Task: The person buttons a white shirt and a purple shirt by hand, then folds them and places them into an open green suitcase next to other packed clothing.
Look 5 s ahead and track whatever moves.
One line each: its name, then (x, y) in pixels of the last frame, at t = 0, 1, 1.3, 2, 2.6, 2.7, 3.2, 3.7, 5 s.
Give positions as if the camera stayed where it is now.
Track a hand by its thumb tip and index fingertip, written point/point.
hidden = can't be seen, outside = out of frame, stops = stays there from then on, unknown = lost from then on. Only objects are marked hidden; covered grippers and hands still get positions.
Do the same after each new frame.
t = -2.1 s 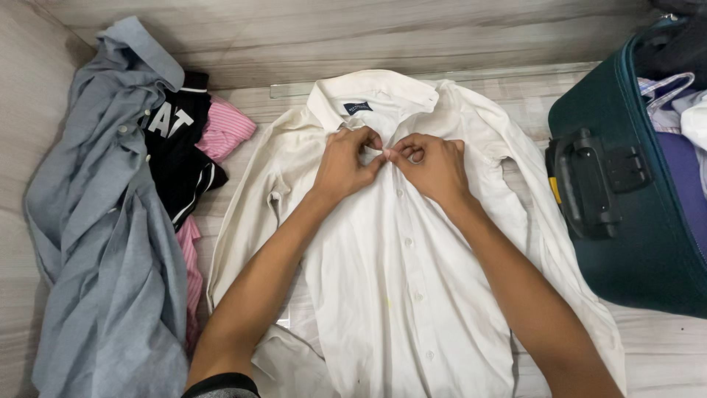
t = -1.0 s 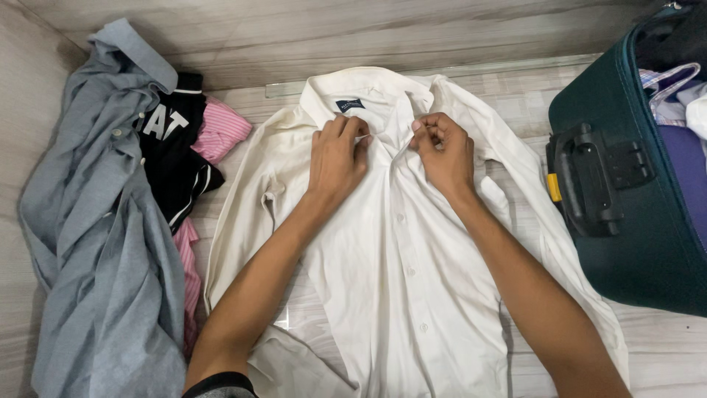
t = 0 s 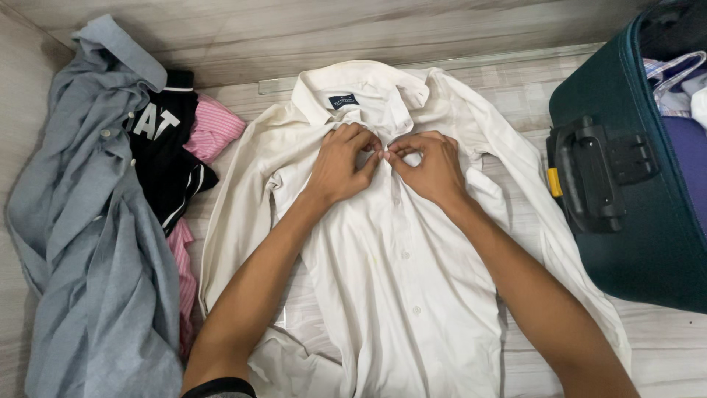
white long-sleeved button shirt: (393, 227) (393, 226) (394, 217) (393, 214) (393, 210) (394, 210) (393, 210) (394, 194) (389, 189)
left hand: (379, 159)/(376, 150) (378, 144)/(376, 140) (363, 151)/(356, 142) (386, 164)/(384, 151) (392, 159)/(389, 151) (392, 157)/(390, 151) (388, 159)/(388, 152) (383, 157)/(389, 128) (373, 151)/(387, 147)
right hand: (383, 153)/(392, 150) (394, 154)/(397, 151) (420, 128)/(421, 128) (389, 158)/(401, 151) (405, 149)/(405, 152) (403, 147)/(403, 151) (400, 150)/(393, 152) (443, 113)/(444, 115) (410, 142)/(409, 141)

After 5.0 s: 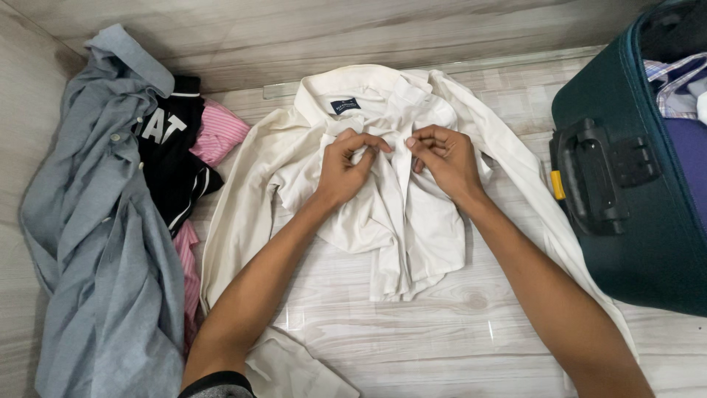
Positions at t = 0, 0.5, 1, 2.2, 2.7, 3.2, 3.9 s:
white long-sleeved button shirt: (389, 190) (391, 180) (387, 185) (385, 185) (380, 180) (370, 222) (389, 233)
left hand: (372, 153)/(386, 149) (392, 162)/(397, 134) (385, 152)/(385, 145) (380, 164)/(387, 158) (413, 238)/(420, 199) (386, 329)/(423, 304) (367, 118)/(341, 95)
right hand: (408, 143)/(408, 143) (435, 115)/(441, 113) (389, 162)/(395, 155) (403, 147)/(405, 144) (436, 116)/(443, 114) (427, 180)/(411, 176) (454, 111)/(472, 87)

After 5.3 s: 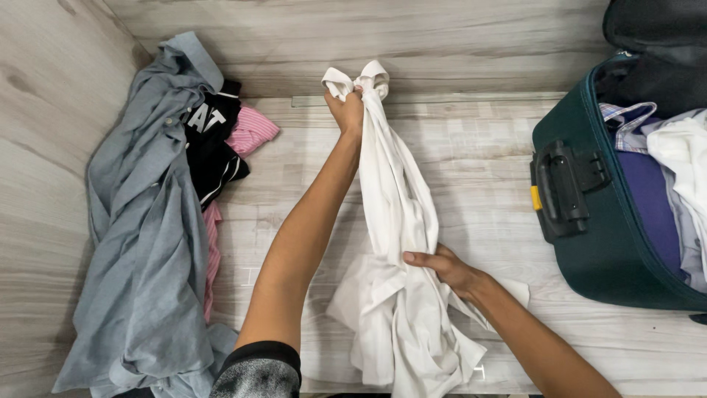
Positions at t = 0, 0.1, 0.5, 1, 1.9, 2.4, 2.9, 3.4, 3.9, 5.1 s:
white long-sleeved button shirt: (400, 227) (403, 226) (400, 228) (399, 237) (402, 232) (315, 239) (168, 248) (192, 242) (172, 222) (172, 222)
purple shirt with plaid collar: (650, 197) (650, 197) (650, 197) (650, 197) (650, 197) (650, 197) (650, 197) (650, 197) (650, 197) (590, 202)
left hand: (358, 89)/(339, 84) (352, 93)/(336, 86) (356, 78)/(316, 66) (407, 164)/(369, 104) (389, 108)/(358, 82) (335, 108)/(350, 53) (173, 96)/(161, 68) (189, 98)/(172, 66) (324, 203)/(326, 159) (574, 127)/(576, 106)
right hand: (411, 260)/(402, 242) (418, 263)/(419, 234) (419, 270)/(439, 255) (379, 264)/(417, 201) (398, 293)/(400, 245) (294, 313)/(330, 236) outside/(167, 321) (196, 333)/(197, 267) (345, 201)/(363, 159) (623, 123)/(658, 76)

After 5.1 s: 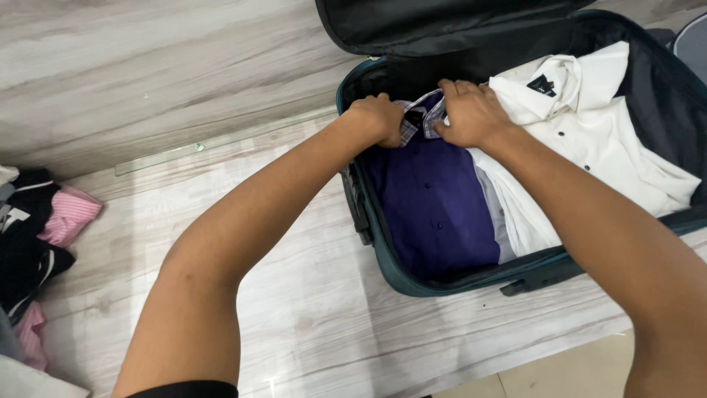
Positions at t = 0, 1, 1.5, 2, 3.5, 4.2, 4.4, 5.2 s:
purple shirt with plaid collar: (433, 199) (436, 205) (364, 160) (218, 272) (299, 257) (297, 286) (299, 287) (294, 281)
left hand: (393, 137)/(394, 118) (383, 235)/(405, 181) (201, 161)/(204, 133) (36, 361)/(58, 275) (125, 144)/(129, 115) (232, 205)/(201, 173) (230, 203)/(218, 186) (235, 188)/(216, 174)
right hand: (433, 125)/(443, 81) (472, 226)/(470, 196) (434, 138)/(456, 120) (203, 393)/(236, 318) (326, 119)/(324, 91) (260, 188)/(260, 182) (268, 188)/(274, 183) (255, 192)/(263, 176)

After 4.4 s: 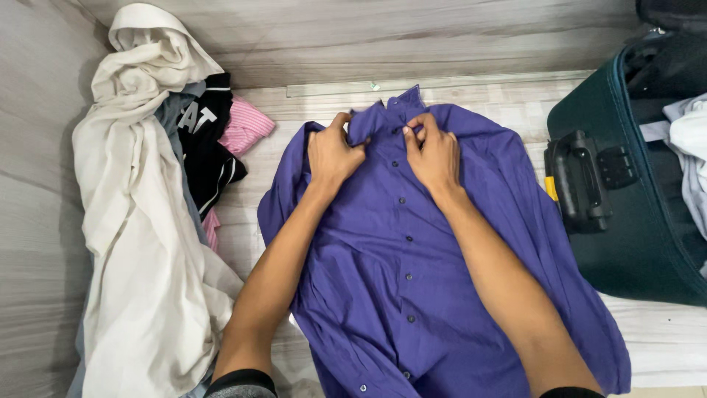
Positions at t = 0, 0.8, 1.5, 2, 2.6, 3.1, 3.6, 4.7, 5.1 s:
purple shirt with plaid collar: (420, 252) (414, 244) (404, 240) (403, 238) (401, 239) (404, 239) stops
left hand: (362, 142)/(353, 119) (366, 125)/(348, 104) (369, 134)/(384, 126) (389, 131)/(384, 123) (382, 123)/(381, 115) (382, 130)/(369, 112) (388, 159)/(381, 136) (394, 161)/(392, 155) (395, 160)/(392, 155)
right hand: (406, 134)/(413, 130) (393, 136)/(405, 119) (377, 138)/(397, 134) (396, 122)/(400, 123) (402, 119)/(405, 122) (413, 112)/(420, 114) (417, 106)/(423, 110) (401, 154)/(406, 154) (406, 152)/(409, 155)

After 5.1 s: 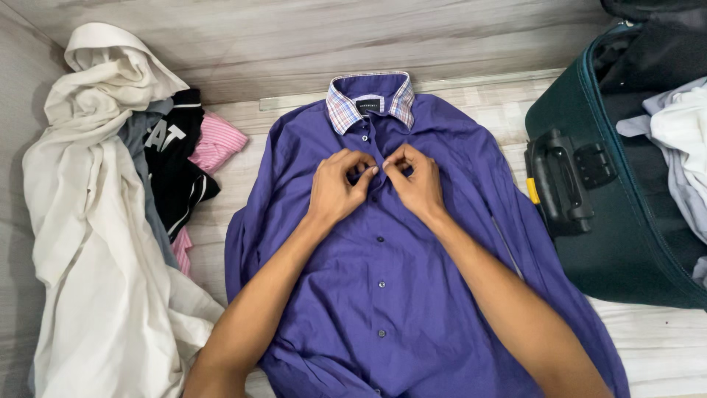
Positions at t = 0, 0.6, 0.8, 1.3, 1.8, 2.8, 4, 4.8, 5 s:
purple shirt with plaid collar: (391, 252) (391, 256) (391, 254) (390, 251) (393, 252) (383, 245) (382, 240) (390, 248) (388, 245)
left hand: (375, 171)/(372, 166) (374, 176)/(374, 167) (371, 167)/(369, 160) (373, 186)/(378, 165) (378, 188)/(371, 176) (368, 163)/(361, 155) (348, 147)/(343, 143) (369, 182)/(367, 169) (372, 185)/(374, 170)
right hand: (387, 162)/(390, 165) (386, 167)/(392, 169) (395, 156)/(399, 160) (403, 147)/(406, 147) (373, 168)/(391, 174) (377, 157)/(383, 157) (390, 137)/(396, 141) (369, 172)/(383, 169) (375, 181)/(387, 177)

